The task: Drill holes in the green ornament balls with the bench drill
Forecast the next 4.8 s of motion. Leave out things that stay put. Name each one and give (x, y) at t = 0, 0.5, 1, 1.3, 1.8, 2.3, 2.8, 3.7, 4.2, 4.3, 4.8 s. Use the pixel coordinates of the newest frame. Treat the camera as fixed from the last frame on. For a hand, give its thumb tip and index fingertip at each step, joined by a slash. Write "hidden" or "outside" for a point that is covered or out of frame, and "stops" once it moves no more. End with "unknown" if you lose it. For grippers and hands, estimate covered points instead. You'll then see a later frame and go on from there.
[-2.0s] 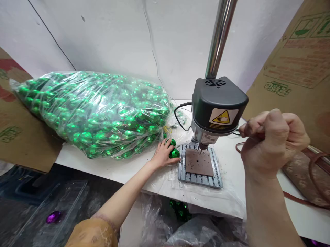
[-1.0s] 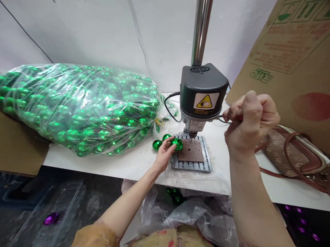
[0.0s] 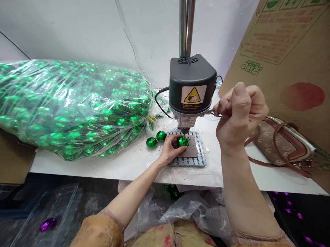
green ornament ball: (183, 142) (184, 143) (184, 142) (184, 142) (185, 142) (178, 169) hidden hidden hidden hidden hidden
green ornament ball: (161, 137) (161, 137) (161, 137) (161, 137) (161, 137) (161, 137) (161, 137) (176, 136) (182, 140) (183, 140) (184, 143)
bench drill feed lever: (217, 111) (216, 114) (215, 118) (215, 121) (215, 123) (216, 109) (216, 109) (216, 110) (217, 109) (217, 109) (217, 112)
left hand: (187, 146)/(182, 136) (190, 147)/(183, 137) (190, 148)/(183, 137) (190, 148)/(183, 138) (190, 147)/(183, 138) (185, 176)/(178, 162) (179, 215)/(187, 210) (176, 135)/(173, 131) (184, 141)/(178, 136) (185, 143)/(179, 136) (188, 149)/(183, 137)
right hand: (238, 85)/(231, 108) (242, 92)/(231, 121) (231, 114)/(227, 136) (228, 120)/(228, 140) (226, 123)/(226, 143) (232, 74)/(232, 102) (236, 76)/(233, 102) (237, 72)/(233, 103) (241, 71)/(233, 101) (242, 72)/(232, 102) (237, 80)/(231, 109)

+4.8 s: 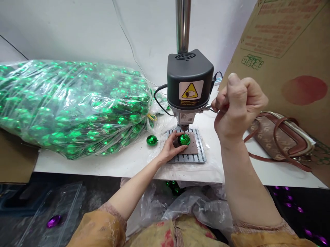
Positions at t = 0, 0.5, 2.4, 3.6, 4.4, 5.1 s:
green ornament ball: (152, 141) (152, 141) (152, 141) (178, 135) (184, 140) (184, 140)
bench drill feed lever: (214, 107) (213, 114) (213, 106) (216, 106) (216, 107) (214, 115)
left hand: (188, 146)/(183, 134) (188, 146)/(183, 134) (171, 207)/(179, 203) (180, 138)/(177, 129) (189, 145)/(183, 134) (189, 145)/(183, 134)
right hand: (234, 74)/(229, 104) (231, 106)/(228, 130) (235, 73)/(232, 99) (240, 69)/(231, 101) (235, 78)/(228, 106) (229, 111)/(228, 132)

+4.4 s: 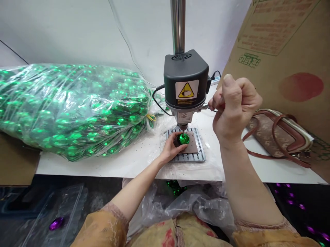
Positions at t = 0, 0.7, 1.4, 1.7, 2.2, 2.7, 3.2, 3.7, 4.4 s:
green ornament ball: (184, 139) (184, 139) (184, 139) (183, 140) (174, 160) hidden hidden hidden hidden
green ornament ball: hidden hidden hidden hidden hidden hidden hidden (161, 121) (172, 135)
bench drill feed lever: (212, 106) (211, 114) (210, 118) (210, 116) (210, 100) stops
left hand: (189, 144)/(183, 134) (188, 144)/(182, 134) (188, 144)/(182, 134) (188, 144)/(182, 134) (180, 166)/(176, 153) (162, 184)/(171, 178) (162, 124)/(165, 122) (166, 123)/(163, 117) (174, 134)/(168, 129)
right hand: (229, 77)/(225, 105) (225, 109)/(225, 130) (218, 120)/(223, 137) (221, 112)/(224, 132) (221, 60)/(226, 88) (223, 63)/(225, 90) (222, 63)/(224, 90) (222, 64)/(223, 90) (223, 61)/(227, 89)

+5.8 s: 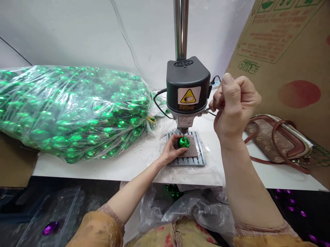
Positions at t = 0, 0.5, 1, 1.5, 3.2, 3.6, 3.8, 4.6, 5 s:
green ornament ball: hidden hidden hidden hidden hidden hidden (164, 126) (175, 136) (179, 137)
bench drill feed lever: (212, 107) (213, 117) (212, 120) (213, 111) (210, 103) (210, 103) (210, 102) stops
left hand: (190, 148)/(182, 138) (189, 148)/(182, 138) (190, 148)/(182, 138) (189, 148)/(181, 138) (159, 130)/(163, 129) (165, 125)/(164, 122) (165, 124)/(164, 121) (175, 134)/(170, 132) (178, 136)/(175, 132)
right hand: (227, 73)/(228, 100) (228, 108)/(226, 131) (223, 120)/(225, 138) (226, 87)/(225, 115) (227, 68)/(226, 95) (226, 68)/(225, 95) (224, 68)/(224, 94) (225, 66)/(227, 95) (225, 65)/(227, 95)

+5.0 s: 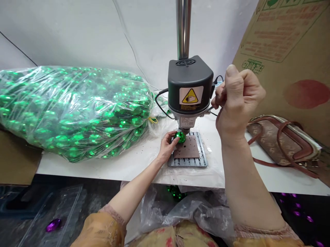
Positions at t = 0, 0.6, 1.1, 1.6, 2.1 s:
green ornament ball: (180, 137) (185, 140) (185, 143) stops
bench drill feed lever: (215, 104) (215, 105) (215, 105) (215, 113) (214, 118)
left hand: (180, 136)/(177, 132) (185, 140)/(180, 135) (190, 148)/(184, 138) stops
right hand: (229, 64)/(230, 95) (233, 64)/(231, 95) (234, 65)/(230, 95) (238, 88)/(228, 118) (229, 112)/(230, 135)

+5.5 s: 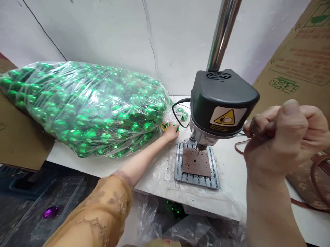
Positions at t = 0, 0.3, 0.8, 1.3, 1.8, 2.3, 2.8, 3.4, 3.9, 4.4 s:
green ornament ball: (176, 128) (171, 141) (167, 141) (185, 154) (193, 154) (197, 157) stops
bench drill feed lever: (247, 129) (249, 130) (249, 132) (252, 133) (254, 133) (255, 133) (251, 142) (247, 144) (245, 146) (253, 133)
left hand: (181, 130)/(180, 126) (175, 146)/(176, 139) (170, 141)/(163, 134) (187, 156)/(179, 148) (196, 159)/(189, 149) (202, 164)/(197, 151) (202, 165)/(196, 151) (202, 164)/(196, 151) (203, 166)/(196, 152) (202, 163)/(195, 152)
right hand: (281, 102)/(280, 131) (285, 105)/(280, 132) (288, 103)/(277, 130) (288, 105)/(279, 131) (297, 105)/(274, 131) (294, 105)/(275, 132) (286, 135)/(268, 161) (266, 149)/(264, 171) (257, 156)/(259, 175) (291, 101)/(274, 136)

